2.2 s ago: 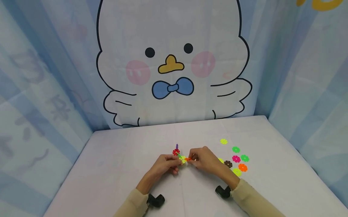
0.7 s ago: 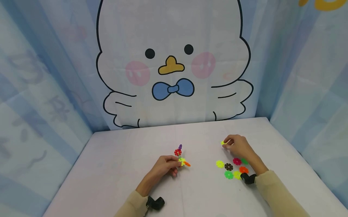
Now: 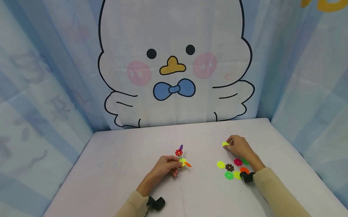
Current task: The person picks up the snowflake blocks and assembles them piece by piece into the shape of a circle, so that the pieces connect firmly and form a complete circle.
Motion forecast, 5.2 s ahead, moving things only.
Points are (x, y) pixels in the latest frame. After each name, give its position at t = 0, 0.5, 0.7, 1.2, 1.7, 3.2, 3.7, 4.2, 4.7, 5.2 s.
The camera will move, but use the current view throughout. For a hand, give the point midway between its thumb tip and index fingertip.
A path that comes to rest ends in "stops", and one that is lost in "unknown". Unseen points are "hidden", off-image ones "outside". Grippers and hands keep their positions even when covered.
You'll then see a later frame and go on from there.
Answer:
yellow snowflake block: (225, 144) (226, 145) (223, 146) (204, 159) (197, 167) (194, 169) stops
right hand: (226, 145) (228, 144) (224, 145) (206, 157) (199, 164) (196, 166) (195, 166) stops

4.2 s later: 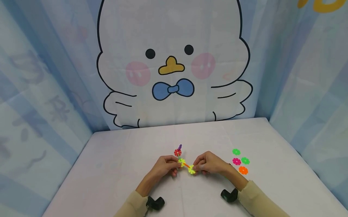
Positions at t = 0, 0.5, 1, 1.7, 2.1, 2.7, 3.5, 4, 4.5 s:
right hand: (194, 168) (193, 168) (193, 167) (191, 166) (191, 166) (216, 152) (237, 151) stops

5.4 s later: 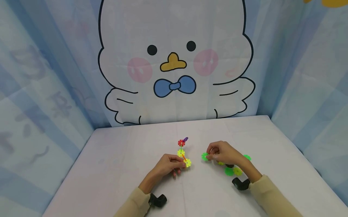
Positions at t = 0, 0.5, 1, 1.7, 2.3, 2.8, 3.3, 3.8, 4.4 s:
green snowflake block: (205, 157) (198, 161) (194, 164) (193, 162) (191, 162) stops
right hand: (208, 156) (201, 161) (197, 164) (197, 164) (196, 164) (195, 164) stops

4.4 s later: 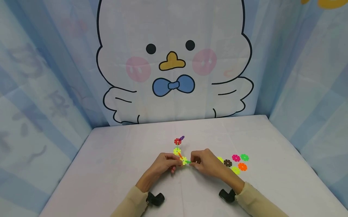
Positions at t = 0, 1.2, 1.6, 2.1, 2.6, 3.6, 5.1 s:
yellow snowflake block: (220, 160) (220, 160) (218, 160) (218, 159) (216, 160) (198, 163) (194, 165)
right hand: (191, 164) (214, 158) (220, 161) (220, 159) (217, 159) (198, 162) (196, 163)

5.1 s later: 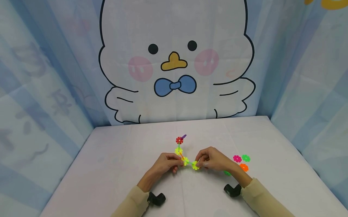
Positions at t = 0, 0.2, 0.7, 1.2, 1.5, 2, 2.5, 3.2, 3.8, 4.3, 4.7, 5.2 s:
multicolored snowflake block chain: (179, 151) (179, 151) (181, 147) (183, 144) stops
yellow snowflake block: (185, 162) (185, 162) (185, 157) (182, 155) stops
green snowflake block: (190, 164) (190, 164) (189, 161) (186, 160) stops
yellow snowflake block: (195, 165) (195, 166) (194, 164) (189, 164) stops
brown snowflake block: (229, 164) (229, 164) (229, 164) (229, 164) (229, 164) (229, 164) (229, 164) (228, 163) (228, 161) (218, 158) (206, 161) (197, 162)
right hand: (197, 164) (197, 164) (196, 162) (192, 163) (192, 164) (194, 164) (212, 159) (229, 163) (229, 161) (219, 158) (208, 160) (200, 163)

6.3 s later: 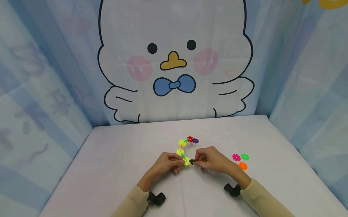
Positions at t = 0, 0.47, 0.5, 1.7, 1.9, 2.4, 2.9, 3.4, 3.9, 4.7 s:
right hand: (196, 164) (195, 164) (195, 164) (193, 163) (193, 164) (193, 164) (192, 164) (193, 162) (193, 163) (223, 150)

